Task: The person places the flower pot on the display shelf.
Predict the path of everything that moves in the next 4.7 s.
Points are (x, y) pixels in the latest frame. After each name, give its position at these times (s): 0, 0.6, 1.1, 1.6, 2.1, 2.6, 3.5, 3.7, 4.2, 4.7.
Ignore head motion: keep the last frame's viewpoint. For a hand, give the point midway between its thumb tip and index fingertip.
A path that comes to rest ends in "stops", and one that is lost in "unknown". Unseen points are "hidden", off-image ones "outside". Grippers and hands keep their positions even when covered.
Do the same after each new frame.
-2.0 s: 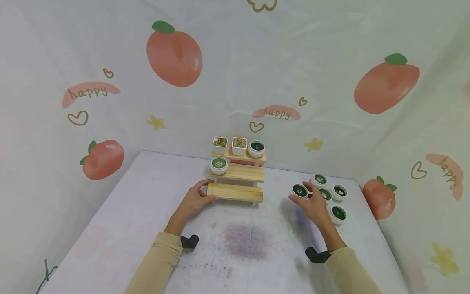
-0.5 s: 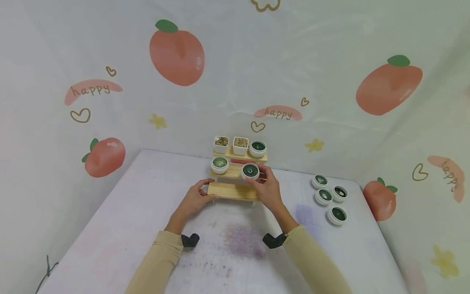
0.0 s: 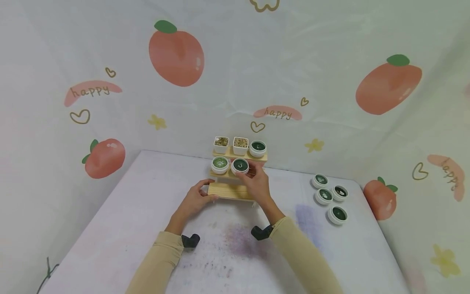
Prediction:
right hand: (238, 167) (236, 167) (236, 167) (246, 171) (267, 174) (296, 182) (321, 193) stops

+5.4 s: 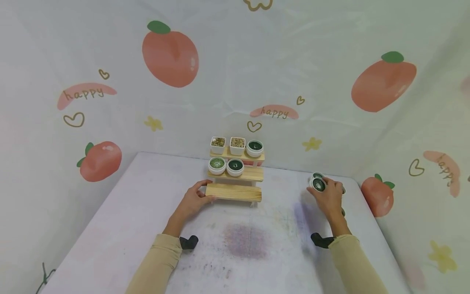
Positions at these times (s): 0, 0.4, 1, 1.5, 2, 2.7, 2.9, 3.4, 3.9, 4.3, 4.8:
round white pot with green top: (318, 185) (303, 180) (286, 171) (271, 169) (261, 169) (255, 169) stops
right hand: (317, 184) (301, 178) (283, 170) (269, 170) (260, 170) (254, 170) (254, 169) (253, 170) (271, 174) (289, 177) (312, 182)

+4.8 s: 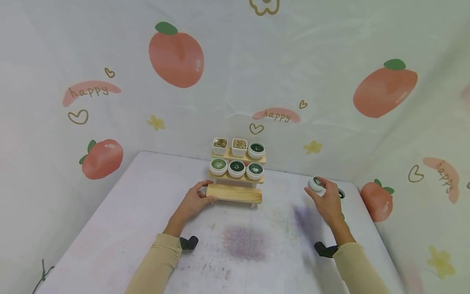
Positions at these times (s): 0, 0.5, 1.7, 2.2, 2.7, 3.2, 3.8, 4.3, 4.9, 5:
round white pot with green top: (335, 216) (335, 216) (334, 215) (326, 208) (309, 200) (289, 194) (264, 192) (242, 190) (222, 187) (220, 187)
right hand: (312, 185) (329, 196) (330, 212) (321, 206) (304, 198) (283, 193) (262, 193) (239, 192) (222, 190) (220, 190)

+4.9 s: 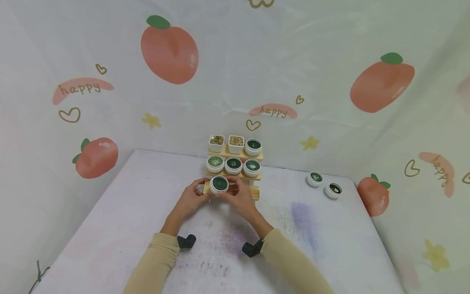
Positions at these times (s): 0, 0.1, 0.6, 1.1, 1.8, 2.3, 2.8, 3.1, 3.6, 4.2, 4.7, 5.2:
right hand: (219, 187) (217, 188) (216, 188) (213, 187) (212, 186) (221, 186) (241, 191) (258, 188) (282, 183) (305, 179) (310, 175) (311, 177)

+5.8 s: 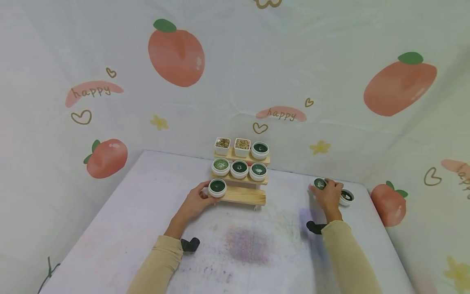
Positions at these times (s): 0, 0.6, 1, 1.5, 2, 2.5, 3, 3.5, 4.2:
round white pot with pale-patterned green top: (319, 185) (311, 183) (301, 179) (282, 182) (264, 188) (246, 191) (239, 192) stops
right hand: (319, 184) (309, 182) (299, 179) (280, 182) (261, 188) (246, 193) (239, 194) (235, 193) (235, 192)

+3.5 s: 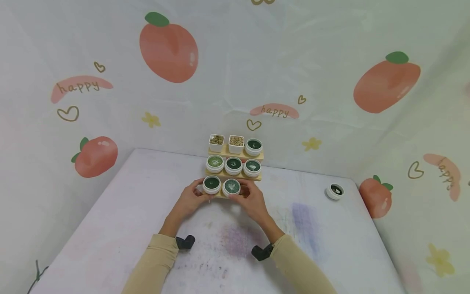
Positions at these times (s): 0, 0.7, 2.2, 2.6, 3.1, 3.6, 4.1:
right hand: (230, 190) (230, 188) (289, 185) (310, 186) (327, 188) (337, 191) (338, 192)

